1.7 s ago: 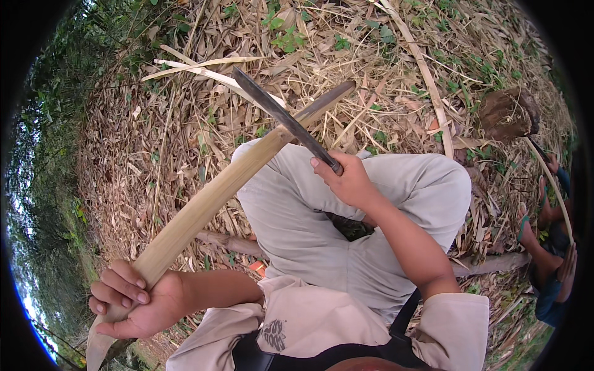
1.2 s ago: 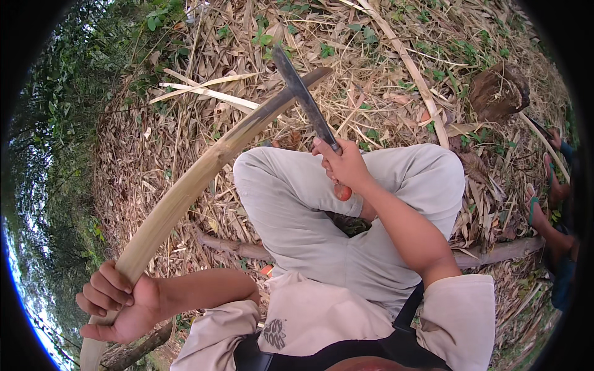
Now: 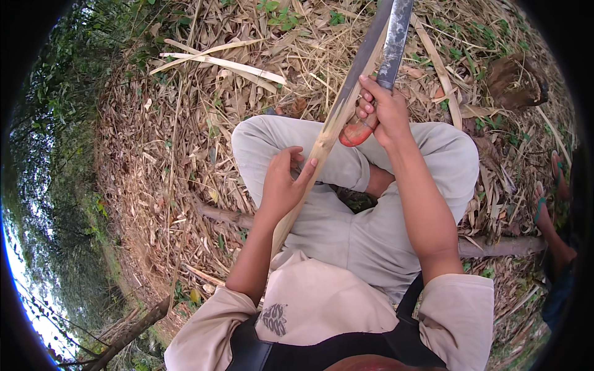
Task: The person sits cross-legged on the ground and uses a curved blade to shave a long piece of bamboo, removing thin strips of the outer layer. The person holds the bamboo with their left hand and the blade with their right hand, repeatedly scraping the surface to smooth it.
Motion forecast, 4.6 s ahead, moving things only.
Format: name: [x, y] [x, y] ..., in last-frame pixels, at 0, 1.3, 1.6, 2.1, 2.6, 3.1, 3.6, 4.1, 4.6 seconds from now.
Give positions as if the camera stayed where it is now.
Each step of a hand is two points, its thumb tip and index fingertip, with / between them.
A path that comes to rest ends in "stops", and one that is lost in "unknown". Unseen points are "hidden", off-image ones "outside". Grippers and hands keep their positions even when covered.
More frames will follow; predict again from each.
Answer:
long bamboo slat with dark tip: [324, 145] [332, 109] [331, 106] [326, 111] [341, 99] [323, 106] [310, 138] [320, 140] [328, 139]
curved machete with orange handle: [392, 54] [291, 137] [291, 131] [280, 131] [301, 117] [287, 128] [430, 29] [281, 125] [288, 129]
left hand: [309, 159]/[303, 158] [341, 138]/[339, 150] [339, 128]/[337, 137] [331, 136]/[332, 146] [335, 126]/[338, 138] [321, 127]/[326, 134] [306, 153]/[319, 153] [325, 133]/[332, 141] [332, 136]/[330, 148]
right hand: [364, 78]/[368, 82] [349, 133]/[355, 126] [351, 118]/[355, 115] [337, 131]/[342, 126] [350, 118]/[359, 116] [339, 119]/[345, 118] [399, 59]/[398, 73] [336, 123]/[339, 116] [341, 116]/[350, 115]

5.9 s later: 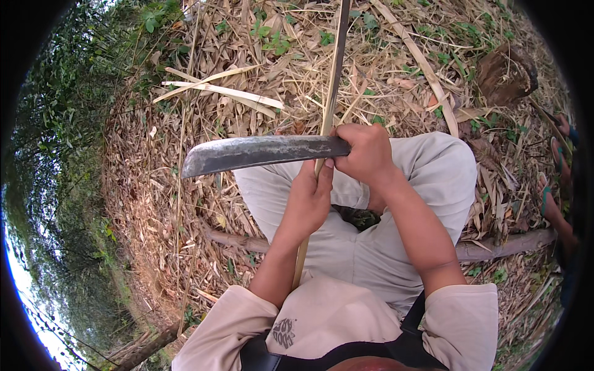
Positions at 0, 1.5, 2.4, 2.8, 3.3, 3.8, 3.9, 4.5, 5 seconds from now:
long bamboo slat with dark tip: [320, 163] [317, 146] [305, 153] [302, 169] [303, 168] [298, 163] [302, 177] [310, 170] [299, 174]
curved machete with orange handle: [277, 149] [274, 171] [275, 178] [295, 115] [290, 138] [302, 113] [375, 47] [288, 135] [274, 159]
left hand: [330, 160]/[333, 164] [316, 169]/[323, 182] [308, 173]/[313, 187] [308, 179]/[311, 192] [306, 181]/[311, 196] [306, 182]/[311, 196] [302, 197]/[308, 211] [313, 178]/[318, 193] [303, 180]/[310, 197]
right hand: [335, 147]/[338, 141] [331, 159]/[338, 155] [331, 156]/[337, 153] [340, 133]/[349, 133] [340, 143]/[346, 140] [357, 118]/[364, 120] [369, 92]/[376, 100] [333, 147]/[341, 146] [331, 154]/[335, 151]

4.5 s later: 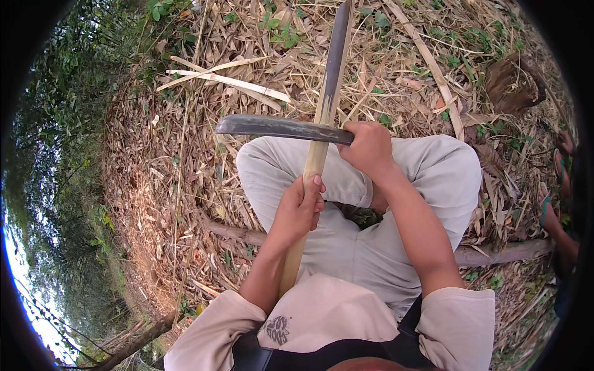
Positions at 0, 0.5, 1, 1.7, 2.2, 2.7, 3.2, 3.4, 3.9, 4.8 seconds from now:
long bamboo slat with dark tip: [314, 165] [302, 169] [305, 168] [313, 187] [282, 203] [297, 167] [327, 145] [335, 140] [319, 160] [303, 194]
curved machete with orange handle: [292, 129] [277, 153] [298, 120] [328, 74] [361, 52] [285, 117] [295, 171] [293, 163] [303, 109] [309, 115]
left hand: [316, 174]/[321, 189] [306, 175]/[312, 193] [308, 182]/[313, 198] [304, 225]/[309, 239] [278, 247]/[288, 254] [298, 196]/[302, 189] [329, 177]/[328, 184] [337, 170]/[337, 181] [327, 178]/[330, 189] [298, 241]/[301, 251]
right hand: [337, 144]/[345, 142] [335, 150]/[339, 148] [347, 133]/[353, 133] [363, 108]/[368, 107] [366, 94]/[373, 101] [333, 135]/[340, 129] [348, 164]/[349, 156] [352, 153]/[356, 147] [353, 132]/[360, 130] [361, 114]/[366, 114]

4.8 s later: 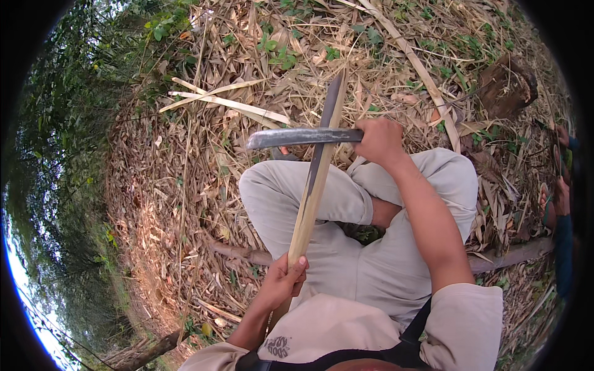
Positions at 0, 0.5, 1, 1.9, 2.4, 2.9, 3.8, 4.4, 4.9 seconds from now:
long bamboo slat with dark tip: [307, 213] [299, 199] [319, 158] [318, 167] [307, 198] [313, 195] [320, 194] [304, 188] [318, 201]
curved machete with orange handle: [311, 135] [325, 92] [282, 184] [284, 192] [339, 78] [304, 156] [293, 152] [302, 132] [287, 187]
left hand: [303, 259]/[306, 269] [295, 221]/[307, 229] [327, 184]/[322, 201] [319, 196]/[318, 215] [309, 218]/[314, 234] [319, 219]/[318, 237] [320, 206]/[325, 221] [311, 209]/[320, 219] [319, 216]/[321, 228]
right hand: [361, 133]/[367, 133] [353, 130]/[359, 133] [332, 171]/[337, 167] [336, 173]/[340, 170] [355, 122]/[363, 127] [357, 143]/[363, 143] [342, 166]/[346, 163] [348, 152]/[355, 150] [340, 170]/[347, 168]

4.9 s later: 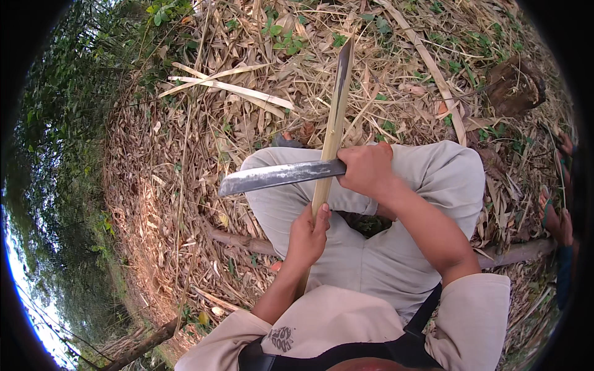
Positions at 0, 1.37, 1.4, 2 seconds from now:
long bamboo slat with dark tip: [322, 188] [320, 170] [321, 170] [324, 165]
curved machete with orange handle: [290, 173] [324, 74] [331, 74] [292, 118]
left hand: [323, 205]/[324, 217] [320, 206]/[324, 217] [322, 207]/[326, 218] [322, 149]/[339, 167]
right hand: [345, 157]/[352, 155] [325, 129]/[338, 134] [326, 127]/[339, 133] [324, 150]/[347, 150]

